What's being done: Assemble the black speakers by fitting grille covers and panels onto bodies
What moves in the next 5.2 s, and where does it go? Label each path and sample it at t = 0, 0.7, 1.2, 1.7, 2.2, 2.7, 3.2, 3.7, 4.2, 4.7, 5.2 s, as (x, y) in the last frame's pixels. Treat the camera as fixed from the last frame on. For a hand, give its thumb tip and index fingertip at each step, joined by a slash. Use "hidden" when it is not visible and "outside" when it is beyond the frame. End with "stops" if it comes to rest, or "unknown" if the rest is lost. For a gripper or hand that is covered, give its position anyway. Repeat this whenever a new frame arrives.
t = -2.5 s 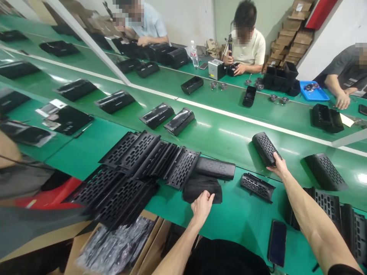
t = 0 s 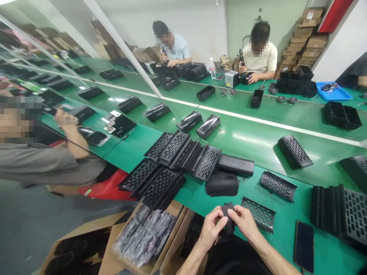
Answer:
black mesh fabric sheet: (228, 218) (234, 212) (254, 213) (258, 212) (257, 217) (256, 222) (256, 225) (255, 226) (256, 225) (255, 218) (252, 211)
black slotted grille cover: (259, 215) (259, 215) (255, 213) (259, 212) (257, 216) (257, 220) (256, 223) (255, 224) (256, 223) (256, 216) (252, 210)
left hand: (227, 217)/(222, 225) (231, 213)/(228, 220) (240, 206)/(238, 199) (238, 203)/(237, 202) (240, 207)/(239, 199) (237, 212)/(236, 201) (232, 212)/(235, 202) (236, 220)/(238, 205) (231, 224)/(234, 203) (231, 214)/(234, 198) (227, 202)/(232, 196)
right hand: (228, 209)/(231, 219) (239, 204)/(238, 210) (269, 212)/(273, 212) (268, 208)/(270, 207) (271, 209)/(269, 207) (275, 212)/(271, 209) (277, 216)/(271, 209) (262, 219)/(275, 197) (281, 218)/(278, 215) (281, 214)/(274, 211) (275, 203)/(270, 204)

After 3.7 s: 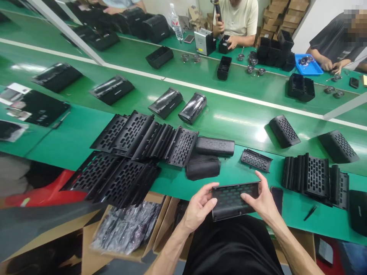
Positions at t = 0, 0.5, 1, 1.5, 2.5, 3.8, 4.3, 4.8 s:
black mesh fabric sheet: (235, 202) (236, 203) (235, 197) (233, 191) (225, 188) (192, 179) (189, 177) (221, 172)
black slotted grille cover: (235, 201) (236, 201) (235, 195) (232, 190) (223, 186) (187, 175) (183, 175) (218, 173)
black speaker body: (193, 108) (193, 108) (193, 108) (193, 108) (193, 108) hidden (225, 98) (242, 169)
left hand: (217, 199)/(219, 185) (212, 204)/(214, 184) (211, 195)/(215, 180) (207, 185)/(212, 177) (211, 173)/(221, 179) (174, 177)/(202, 181) (172, 170)/(205, 170) (211, 182)/(234, 157)
right hand: (242, 193)/(254, 172) (258, 190)/(256, 187) (259, 186)/(253, 185) (254, 178)/(249, 179) (237, 163)/(237, 170) unknown

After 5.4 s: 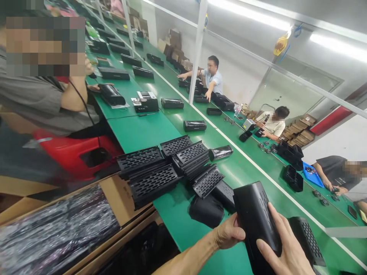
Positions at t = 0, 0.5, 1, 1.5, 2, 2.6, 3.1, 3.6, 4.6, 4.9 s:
black slotted grille cover: (239, 218) (282, 215) (307, 218) (337, 242) hidden hidden hidden (255, 259) (267, 239) (279, 203)
black speaker body: (258, 225) (267, 221) (281, 221) (297, 241) (285, 232) (268, 235) (265, 239) (250, 262) (264, 241) (277, 204)
left hand: (249, 240)/(263, 218) (253, 230)/(261, 210) (258, 224)/(265, 207) (252, 211)/(260, 176) (244, 209)/(254, 206) (236, 233)/(235, 199) (234, 226)/(232, 204) (226, 232)/(223, 225) (232, 231)/(228, 210) (226, 229)/(217, 239)
right hand: (262, 235)/(268, 204) (266, 249)/(294, 219) (267, 242)/(299, 237) (284, 258)/(302, 239) (258, 239)/(281, 210) (267, 260)/(281, 226) (264, 264)/(267, 242) outside/(253, 259) outside/(261, 260) (273, 213)/(272, 214)

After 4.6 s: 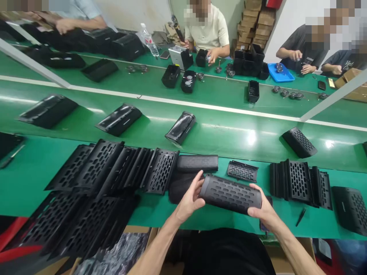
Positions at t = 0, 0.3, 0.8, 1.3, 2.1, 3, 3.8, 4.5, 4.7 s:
black slotted grille cover: (231, 194) (247, 132) (252, 142) stops
black speaker body: (231, 195) (246, 134) (251, 143) stops
black slotted grille cover: (242, 171) (242, 171) (244, 172) (218, 209) (218, 209) (221, 206) (227, 217) (227, 220) (228, 220)
black mesh fabric sheet: (181, 188) (181, 188) (181, 188) (187, 186) (210, 200) (220, 209) (224, 222) (224, 225) (225, 225)
left hand: (205, 197)/(204, 173) (210, 188)/(209, 196) (232, 175)/(230, 176) (202, 206)/(204, 222) (194, 195)/(196, 194) (206, 201)/(205, 199) (188, 201)/(193, 204) (207, 215)/(209, 206) (206, 215)/(209, 206)
right hand: (249, 210)/(250, 185) (252, 140)/(253, 140) (260, 163)/(266, 161) (205, 187)/(210, 190) (219, 192)/(225, 196) (233, 195)/(236, 194) (242, 203)/(243, 198) stops

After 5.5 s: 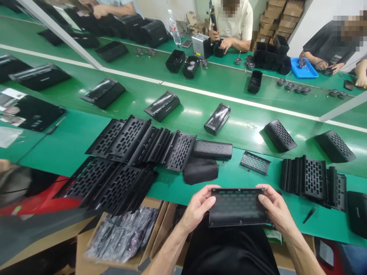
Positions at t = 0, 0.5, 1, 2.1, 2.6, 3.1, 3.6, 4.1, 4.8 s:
black slotted grille cover: (238, 207) (237, 209) (236, 200) (184, 180) (185, 183) (211, 177) (219, 173) (229, 168) (246, 161)
black mesh fabric sheet: (238, 208) (237, 210) (236, 202) (185, 181) (186, 183) (213, 176) hidden hidden hidden
black speaker body: (217, 118) (217, 118) (217, 118) hidden hidden hidden (202, 212) (208, 204) (225, 187)
left hand: (215, 198)/(220, 189) (213, 203)/(219, 190) (203, 193)/(216, 182) (163, 180)/(196, 169) (169, 173)/(196, 163) (191, 173)/(222, 166) (200, 184)/(229, 164) (206, 182)/(226, 161) (221, 167)/(238, 153)

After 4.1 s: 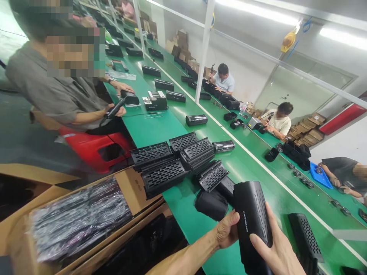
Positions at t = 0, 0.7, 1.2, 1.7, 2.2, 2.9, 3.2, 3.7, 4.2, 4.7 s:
black slotted grille cover: (259, 215) (274, 217) (284, 204) (300, 212) hidden hidden hidden (238, 256) (234, 264) (236, 261)
black speaker body: (253, 226) (267, 221) (277, 207) (294, 222) (284, 215) (265, 231) (261, 234) (247, 254) (243, 261) (248, 255)
left hand: (239, 215)/(254, 209) (252, 210)/(263, 209) (261, 201)/(270, 189) (260, 204)/(273, 170) (252, 208)/(252, 183) (239, 224)/(241, 196) (236, 223)/(236, 201) (228, 229)/(226, 216) (222, 236)/(221, 222) (222, 244)/(223, 218)
right hand: (254, 232)/(266, 203) (269, 226)/(276, 201) (270, 231)/(301, 225) unknown

